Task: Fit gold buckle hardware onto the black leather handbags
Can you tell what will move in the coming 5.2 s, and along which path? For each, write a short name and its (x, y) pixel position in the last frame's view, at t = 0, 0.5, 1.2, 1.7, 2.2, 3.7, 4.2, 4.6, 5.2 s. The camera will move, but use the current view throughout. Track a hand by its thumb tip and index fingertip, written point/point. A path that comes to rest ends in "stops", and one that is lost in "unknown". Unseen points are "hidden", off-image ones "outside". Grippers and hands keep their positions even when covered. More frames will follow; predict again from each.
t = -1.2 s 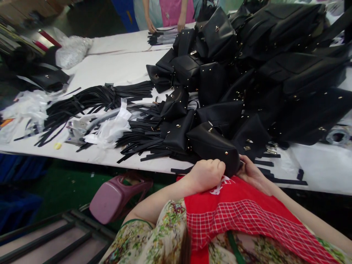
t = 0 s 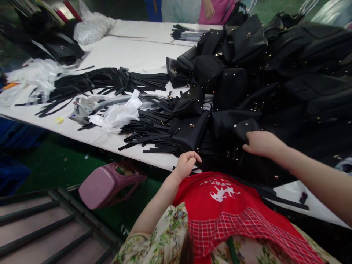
black leather handbag with gold buckle: (250, 153) (238, 171) (238, 167) (224, 152) (258, 138) (251, 160) (246, 157) (246, 158) (249, 159)
left hand: (196, 160)/(200, 163) (213, 156)/(215, 155) (213, 171)/(209, 172) (201, 151)/(197, 149) (204, 148)/(196, 153) (234, 171)/(229, 178) (247, 174)/(241, 170) (246, 176)/(239, 173) (242, 178)/(237, 179)
right hand: (245, 145)/(253, 143) (237, 190)/(239, 187) (233, 183)/(235, 181) (226, 162)/(228, 151) (279, 136)/(279, 133) (242, 169)/(234, 161) (249, 173)/(246, 166) (245, 177)/(243, 169) (244, 178)/(241, 169)

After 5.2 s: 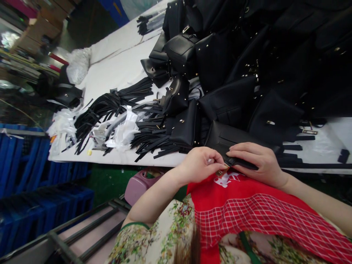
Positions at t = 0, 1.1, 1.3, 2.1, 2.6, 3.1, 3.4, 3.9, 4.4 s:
black leather handbag with gold buckle: (234, 143) (233, 142) (233, 142) (236, 142) (239, 142) (249, 135) (247, 132) (244, 133) (306, 30)
left hand: (227, 167)/(223, 168) (218, 166)/(216, 168) (202, 151)/(201, 152) (224, 166)/(221, 167) (213, 147)/(214, 148) (199, 145)/(201, 148) (199, 142)/(199, 148) (188, 143)/(191, 146) (179, 152)/(183, 151)
right hand: (234, 164)/(228, 156) (228, 152)/(226, 146) (230, 155)/(226, 149) (231, 155)/(226, 150) (233, 156)/(228, 149) (295, 93)/(294, 96) (285, 105)/(298, 100) (249, 142)/(242, 141) outside

